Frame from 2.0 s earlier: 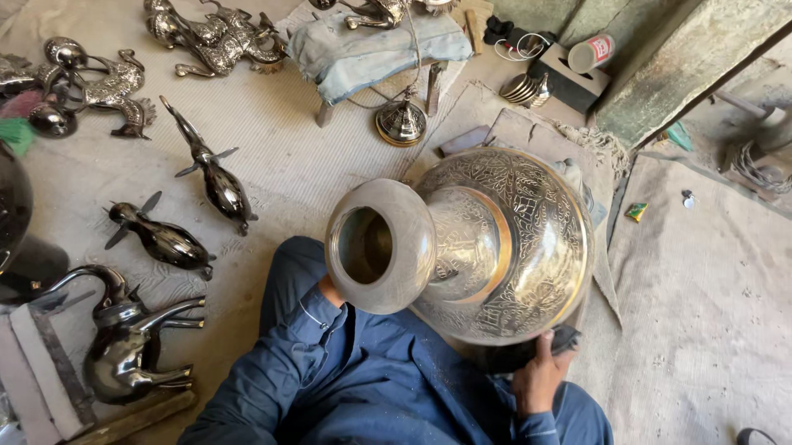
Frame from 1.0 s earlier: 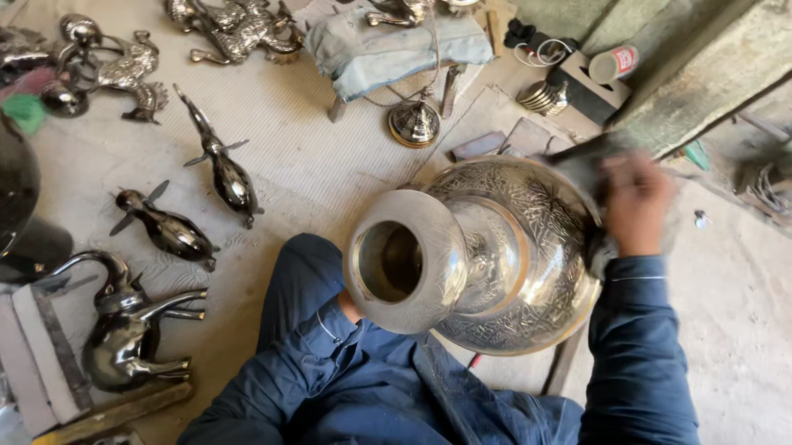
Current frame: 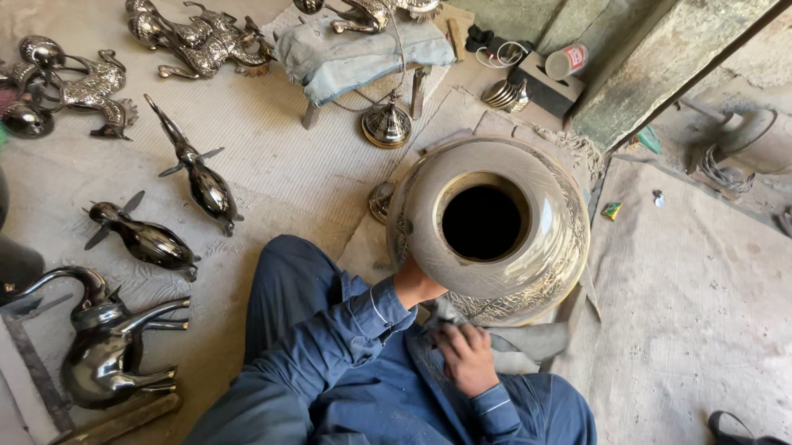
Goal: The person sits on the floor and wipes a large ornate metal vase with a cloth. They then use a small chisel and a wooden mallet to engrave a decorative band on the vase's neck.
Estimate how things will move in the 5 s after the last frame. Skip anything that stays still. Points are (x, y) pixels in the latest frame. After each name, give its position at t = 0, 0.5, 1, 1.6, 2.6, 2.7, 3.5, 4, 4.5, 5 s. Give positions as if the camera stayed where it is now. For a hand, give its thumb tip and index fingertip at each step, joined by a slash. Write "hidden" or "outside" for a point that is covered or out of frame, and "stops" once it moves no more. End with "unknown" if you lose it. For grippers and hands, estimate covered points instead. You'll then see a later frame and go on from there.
large engraved metal vase: (489, 232) (473, 249) (468, 259) (473, 201) stops
dark gray wiping cloth: (476, 329) (526, 342) (521, 311) (533, 274) (489, 272) (492, 281) (425, 311) (483, 292) (476, 325) (506, 363)
left hand: (479, 258)/(480, 229) (446, 330)/(452, 288) (439, 368)/(444, 331) (456, 343)/(487, 322) (483, 286)/(508, 234) (472, 272)/(509, 253) (398, 349)/(407, 327) (462, 252)/(465, 229) (442, 327)/(486, 312) (388, 249)/(394, 228)
right hand: (442, 344)/(432, 316) (526, 357)/(521, 343) (537, 338)/(538, 324) (550, 304)/(555, 271) (494, 282)/(502, 257) (501, 288)/(504, 263) (432, 318)/(421, 301) (518, 347)/(527, 341) (483, 344)/(501, 320) (508, 365)/(534, 353)

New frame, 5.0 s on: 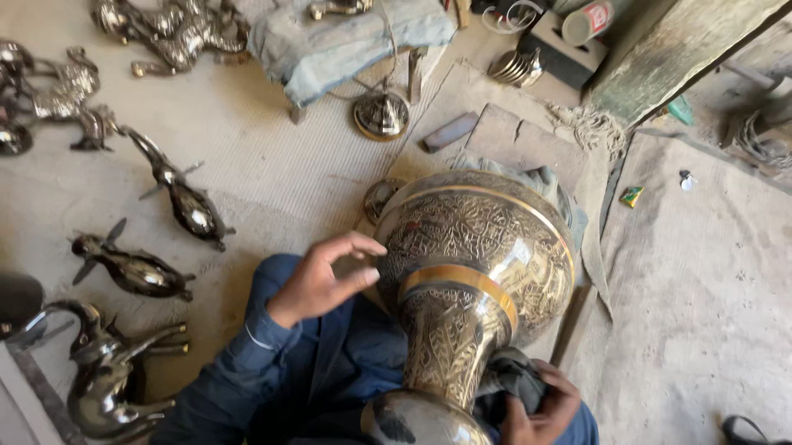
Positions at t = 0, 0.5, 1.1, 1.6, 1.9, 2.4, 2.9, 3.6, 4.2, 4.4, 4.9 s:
dark gray wiping cloth: (511, 381) (462, 324) (386, 339) (497, 402) (643, 327) (385, 201) (578, 315) (533, 186) (357, 246) (480, 201) (524, 284)
left hand: (379, 276)/(386, 252) (450, 329)/(462, 307) (410, 391)/(405, 341) (372, 364)/(380, 354) (373, 290)/(374, 286) (356, 242)/(357, 238) (329, 235)/(331, 231) (513, 222)/(527, 193) (377, 252)/(373, 242) (483, 258)/(481, 225) (439, 232)/(445, 230)
right hand: (514, 383)/(542, 372) (485, 359)/(487, 333) (464, 368)/(468, 360) (507, 370)/(516, 353) (639, 340)/(664, 325) (408, 210)/(396, 178) (561, 309)/(570, 295) (499, 311)/(541, 274) (576, 335)/(588, 335) (586, 341)/(594, 339) (494, 293)/(524, 266)

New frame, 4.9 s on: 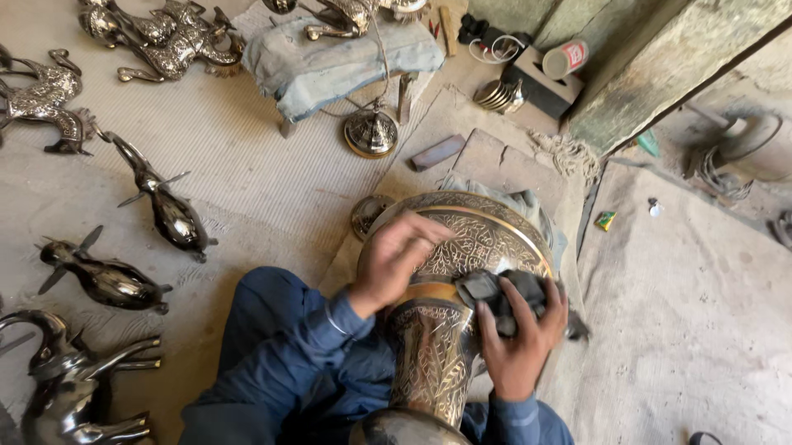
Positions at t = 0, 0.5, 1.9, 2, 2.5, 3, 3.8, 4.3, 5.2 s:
dark gray wiping cloth: (514, 300) (506, 379) (497, 390) (497, 390) (497, 390) (530, 371) (413, 382) (461, 304) (368, 238)
left hand: (432, 248)/(438, 246) (363, 299)/(355, 288) (538, 211)/(506, 210) (531, 217)/(509, 213) (422, 213)/(419, 190) (383, 251)/(378, 224) (391, 247)/(383, 217) (390, 247)/(385, 221) (394, 271)/(371, 197)
right hand: (484, 309)/(514, 283) (503, 364)/(528, 350) (450, 420)/(459, 390) (445, 415)/(454, 385) (474, 368)/(502, 346) (511, 376)/(542, 362) (459, 385)/(431, 364) (476, 331)/(472, 307) (395, 257)/(376, 214)

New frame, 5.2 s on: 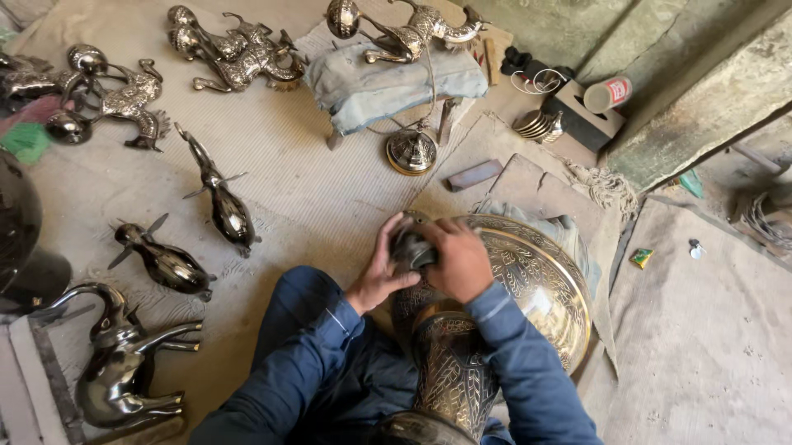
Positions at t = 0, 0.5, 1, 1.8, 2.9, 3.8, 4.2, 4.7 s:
large engraved metal vase: (483, 309) (484, 315) (484, 315) (484, 315) (475, 315) (484, 332) (485, 330) (483, 322)
dark gray wiping cloth: (413, 245) (427, 242) (477, 290) (527, 424) (590, 420) stops
left hand: (431, 280)/(414, 209) (417, 239)/(410, 225) (451, 297)/(444, 278) (442, 365)/(457, 317) outside (410, 264)/(412, 249) (408, 230)/(432, 235) (408, 219)/(426, 220)
right hand: (431, 268)/(416, 226) (587, 342)/(605, 321) (561, 371)/(584, 361) outside/(521, 426) (495, 381)/(497, 381) (613, 369)/(600, 355) (620, 365)/(608, 354) (617, 347)/(609, 337)

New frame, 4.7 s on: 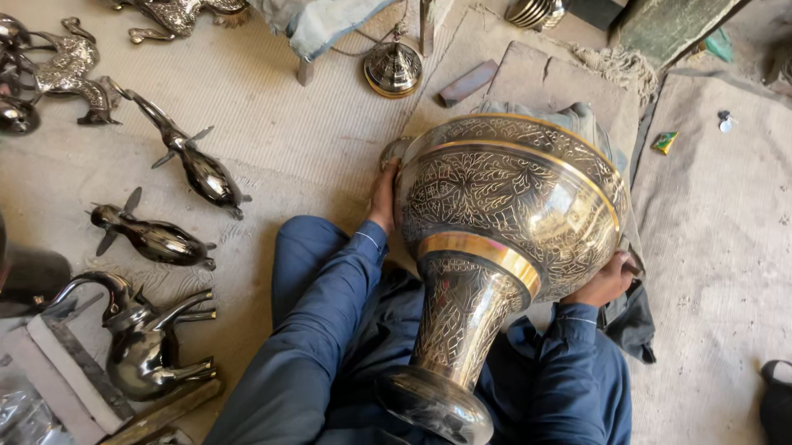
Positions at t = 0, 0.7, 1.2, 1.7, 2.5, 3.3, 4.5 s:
small chisel with red band: (630, 268) (596, 287) (545, 309) (434, 200) (455, 232) (482, 249) (497, 255)
flat wooden mallet stick: (623, 258) (623, 258) (623, 258) (619, 257) (672, 298) (628, 318) (583, 252)
left hand: (395, 139)/(416, 139) (398, 143)/(414, 146) (536, 297)/(556, 261) (431, 193)/(431, 174) (466, 260)/(464, 231) (493, 274)/(490, 244) (505, 278)/(502, 252)
right hand: (643, 235)/(633, 227) (612, 287)/(607, 271) (556, 297)/(560, 301) (626, 237)/(633, 238) (654, 272)/(661, 271) (609, 307)/(628, 303) (646, 294)/(630, 243)

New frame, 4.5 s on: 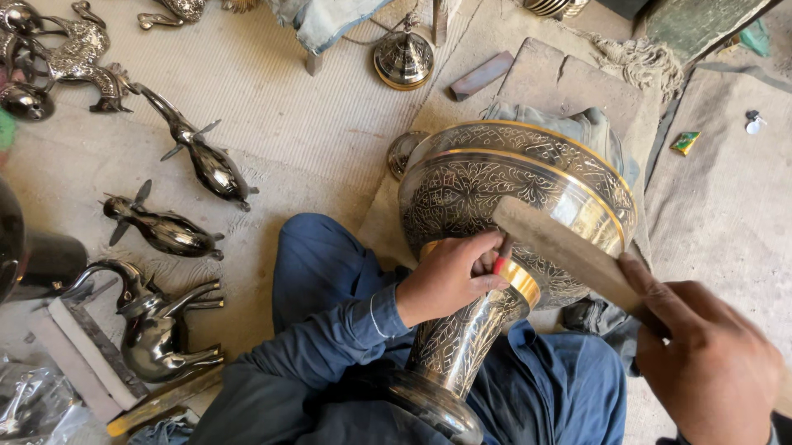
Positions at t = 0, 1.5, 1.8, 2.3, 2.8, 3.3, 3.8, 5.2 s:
small chisel with red band: (500, 261) (492, 257) (480, 256) (473, 257) (398, 140) (424, 122) (443, 225) (470, 256)
flat wooden mallet stick: (588, 266) (565, 245) (552, 210) (539, 206) (558, 355) (554, 385) (581, 331) (515, 221)
left hand: (507, 285)/(505, 259) (500, 278)/(493, 250) (494, 276)/(479, 258) (491, 277)/(471, 263) (403, 136)/(404, 139) (431, 123)/(427, 127) (453, 232)/(456, 217) (485, 270)/(471, 256)
right hand: (649, 310)/(637, 259) (647, 276)/(622, 229) (637, 256)/(595, 215) (646, 267)/(594, 221) (503, 363)/(532, 351) (490, 387)/(506, 369) (525, 362)/(572, 345) (604, 238)/(542, 199)

